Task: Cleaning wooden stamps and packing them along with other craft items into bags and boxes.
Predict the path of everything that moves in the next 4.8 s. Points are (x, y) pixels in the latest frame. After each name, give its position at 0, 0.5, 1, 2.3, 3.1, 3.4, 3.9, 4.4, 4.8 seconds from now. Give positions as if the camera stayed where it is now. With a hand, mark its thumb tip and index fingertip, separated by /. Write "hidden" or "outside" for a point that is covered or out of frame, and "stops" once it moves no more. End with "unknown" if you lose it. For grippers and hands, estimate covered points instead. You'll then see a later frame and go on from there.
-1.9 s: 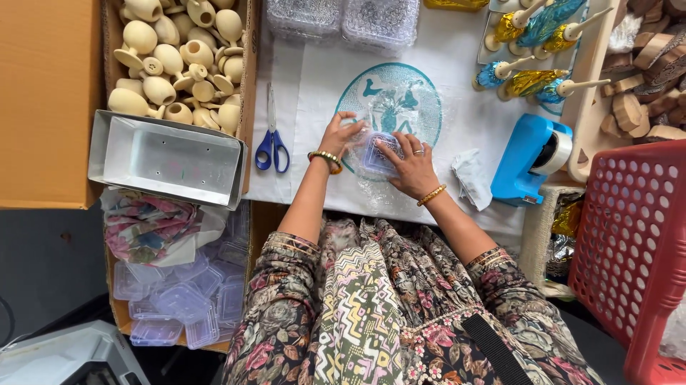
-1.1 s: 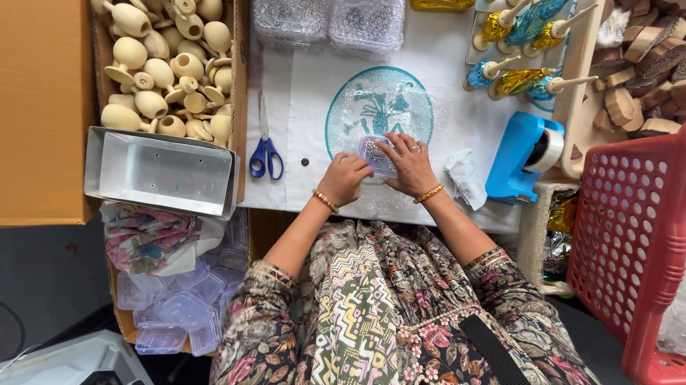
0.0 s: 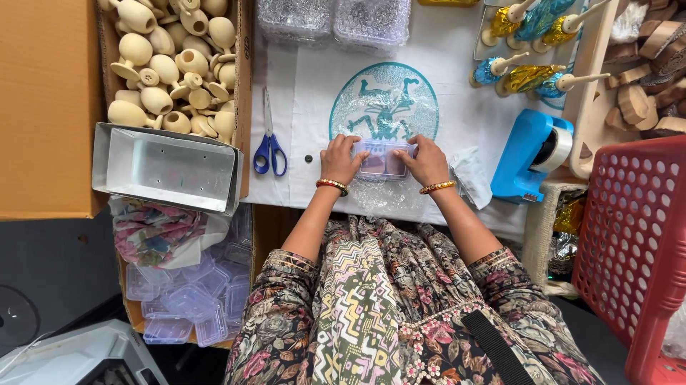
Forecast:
left hand: (368, 155)/(359, 139) (356, 190)/(374, 179) (345, 166)/(339, 162) (384, 176)/(388, 161) (398, 122)/(395, 113) (387, 143)/(388, 144) (383, 170)/(392, 159) (380, 168)/(386, 164) (379, 170)/(381, 167)
right hand: (396, 153)/(412, 143) (403, 185)/(401, 175) (416, 200)/(407, 194) (394, 175)/(388, 153) (389, 172)/(384, 150) (387, 169)/(384, 151) (392, 173)/(397, 159) (402, 165)/(398, 159) (399, 172)/(403, 168)

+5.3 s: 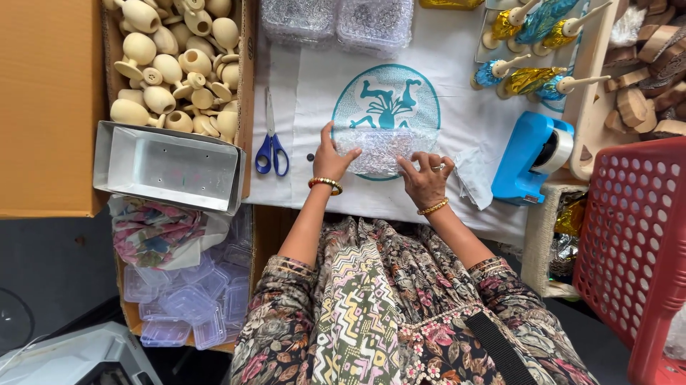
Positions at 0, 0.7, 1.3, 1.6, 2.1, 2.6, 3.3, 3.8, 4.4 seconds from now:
left hand: (357, 147)/(332, 128) (351, 150)/(329, 145) (351, 156)/(339, 154) (349, 149)/(332, 140) (364, 157)/(346, 151) (363, 146)/(349, 149) (362, 141)/(353, 140) (386, 157)/(386, 139) (380, 148)/(378, 144)
right hand: (401, 170)/(398, 159) (400, 170)/(398, 165) (397, 172)/(396, 165) (397, 172)/(397, 165) (396, 173)/(397, 164) (397, 171)/(397, 162) (400, 167)/(398, 157) (404, 164)/(407, 148) (410, 158)/(408, 150)

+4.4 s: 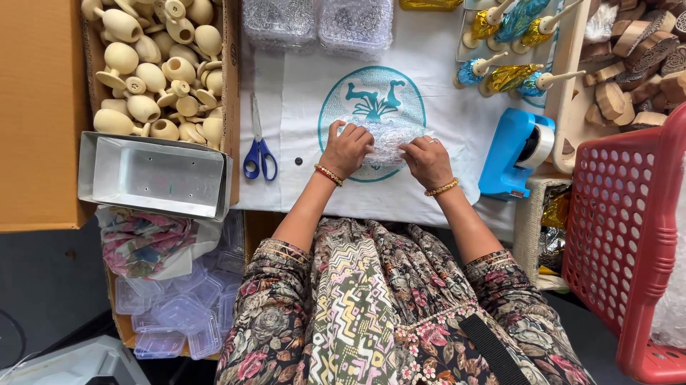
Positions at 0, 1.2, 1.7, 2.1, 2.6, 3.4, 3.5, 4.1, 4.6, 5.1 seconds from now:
small clear plastic box of wooden stamps: (381, 144) (378, 143) (378, 145) (379, 146) (380, 145) (377, 139) (376, 140) (382, 135) (388, 134) (388, 129)
clear bubble wrap sheet: (383, 143) (383, 141) (384, 144) (382, 145) (381, 145) (373, 130) (373, 131) (384, 130) (388, 133) (383, 128)
left hand: (372, 148)/(370, 143) (364, 141)/(367, 142) (361, 142)/(370, 143) (362, 146)/(371, 143) (361, 169)/(369, 154) (381, 175)/(385, 151) (386, 172)/(388, 142) (381, 159)/(387, 144) (385, 156)/(377, 128) (349, 139)/(339, 129)
right hand: (402, 156)/(400, 148) (384, 164)/(376, 146) (406, 154)/(412, 148) (403, 151)/(397, 148) (401, 162)/(396, 158) (393, 129)/(393, 128) (396, 123)/(396, 123) (396, 144)/(392, 143) (395, 149)/(390, 149) (391, 159)/(386, 147)

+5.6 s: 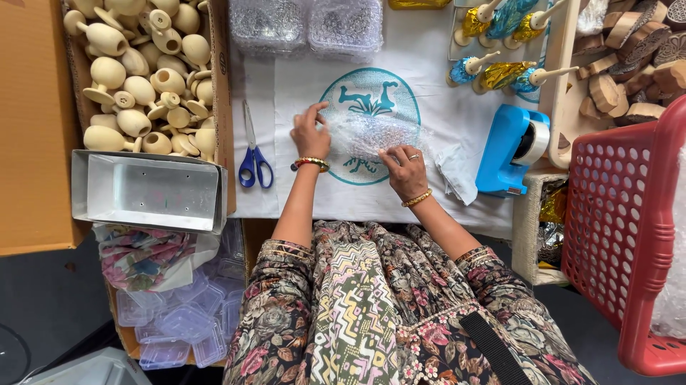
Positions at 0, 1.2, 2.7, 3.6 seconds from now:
left hand: (330, 131)/(329, 108) (338, 127)/(335, 125) (367, 157)/(378, 153) (369, 156)/(378, 153)
right hand: (391, 160)/(380, 152) (393, 161)/(380, 153) (429, 160)/(428, 161) (429, 165)/(424, 167)

